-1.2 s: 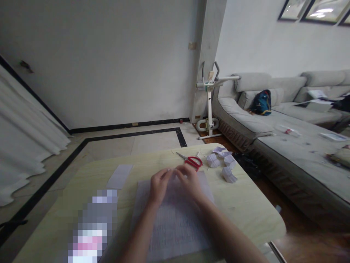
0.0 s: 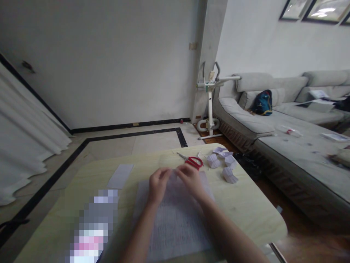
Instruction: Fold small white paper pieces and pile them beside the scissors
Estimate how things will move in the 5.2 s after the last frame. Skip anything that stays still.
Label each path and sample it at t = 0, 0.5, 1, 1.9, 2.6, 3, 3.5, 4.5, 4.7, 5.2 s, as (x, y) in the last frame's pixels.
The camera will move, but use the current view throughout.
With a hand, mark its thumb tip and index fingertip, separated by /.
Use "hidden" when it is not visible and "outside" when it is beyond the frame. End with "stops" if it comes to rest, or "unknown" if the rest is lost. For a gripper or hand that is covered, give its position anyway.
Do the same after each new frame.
left hand: (171, 170)/(171, 170) (171, 170)/(171, 170) (173, 171)/(174, 173) (178, 175)/(179, 179) (172, 173)/(173, 175) (170, 169)/(170, 172) (174, 171)/(175, 177) (175, 173)/(177, 181) (175, 173)/(177, 181) (173, 171)/(173, 179)
right hand: (176, 170)/(177, 172) (177, 170)/(176, 173) (177, 170)/(175, 173) (177, 172)/(177, 175) (178, 172)/(178, 174) (175, 173)/(176, 175) (176, 172)/(179, 178) (181, 168)/(181, 178) (181, 167)/(183, 176) (183, 165)/(179, 168)

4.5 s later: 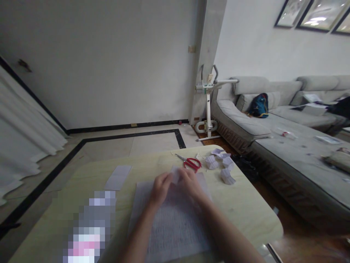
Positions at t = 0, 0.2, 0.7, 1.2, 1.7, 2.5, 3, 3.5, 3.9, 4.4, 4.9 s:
small white paper piece: (176, 175) (176, 174) (175, 172) (176, 177) (175, 178) (172, 179) (177, 170) (176, 171) (168, 171) (174, 173) (172, 175)
left hand: (174, 175)/(175, 182) (174, 175)/(175, 182) (171, 172)/(172, 180) (174, 174)/(174, 181) (174, 174)/(176, 180) (168, 171)/(170, 174) (172, 176)/(175, 178) (168, 174)/(171, 177) (162, 169)/(165, 175) (171, 172)/(172, 173) (170, 170)/(171, 174)
right hand: (179, 169)/(180, 179) (180, 168)/(181, 177) (181, 166)/(178, 169) (180, 171)/(173, 169) (179, 172)/(171, 169) (179, 174)/(169, 171) (171, 182)/(163, 180) (165, 187)/(158, 182) (176, 172)/(174, 166) (177, 169)/(180, 174) (174, 174)/(178, 179)

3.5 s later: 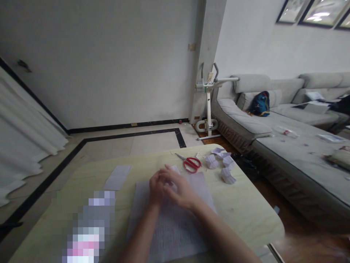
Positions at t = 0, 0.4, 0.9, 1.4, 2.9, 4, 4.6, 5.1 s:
small white paper piece: (175, 170) (168, 171) (173, 173) (172, 174) (172, 177) (175, 175) (175, 172) (172, 173)
left hand: (168, 173)/(170, 177) (162, 169)/(165, 175) (171, 171)/(172, 172) (169, 170)/(171, 174) (175, 175)/(178, 176) (175, 175)/(177, 179) (177, 175)/(175, 165) (172, 172)/(173, 175)
right hand: (164, 187)/(157, 182) (175, 171)/(173, 166) (177, 169)/(180, 174) (173, 173)/(177, 179) (175, 172)/(174, 172) (180, 168)/(180, 174) (178, 168)/(173, 165) (175, 171)/(177, 172)

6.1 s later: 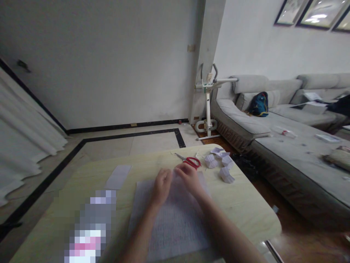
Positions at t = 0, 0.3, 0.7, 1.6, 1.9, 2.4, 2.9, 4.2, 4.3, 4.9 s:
left hand: (171, 171)/(175, 172) (171, 172)/(172, 171) (168, 173)/(170, 172) (168, 174)/(170, 177) (167, 173)/(169, 177) (166, 172)/(168, 170) (173, 172)/(172, 166) (176, 174)/(177, 170) (176, 174)/(177, 172) (175, 173)/(176, 173)
right hand: (176, 169)/(176, 171) (176, 171)/(175, 169) (178, 173)/(174, 172) (175, 174)/(172, 172) (175, 175)/(172, 174) (174, 176)/(170, 173) (180, 173)/(175, 171) (176, 170)/(175, 172) stops

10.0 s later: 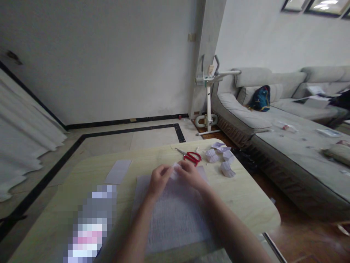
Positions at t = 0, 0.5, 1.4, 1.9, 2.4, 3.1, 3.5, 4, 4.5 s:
small white paper piece: (175, 169) (175, 167) (171, 163) (174, 169) stops
left hand: (173, 168)/(174, 170) (172, 167)/(173, 169) (174, 167)/(175, 166) (172, 167)/(175, 167) (175, 169)/(178, 165) (176, 169)/(179, 168) (175, 168)/(177, 166) stops
right hand: (175, 167)/(177, 172) (174, 167)/(177, 172) (173, 172)/(171, 165) (179, 165)/(177, 167) stops

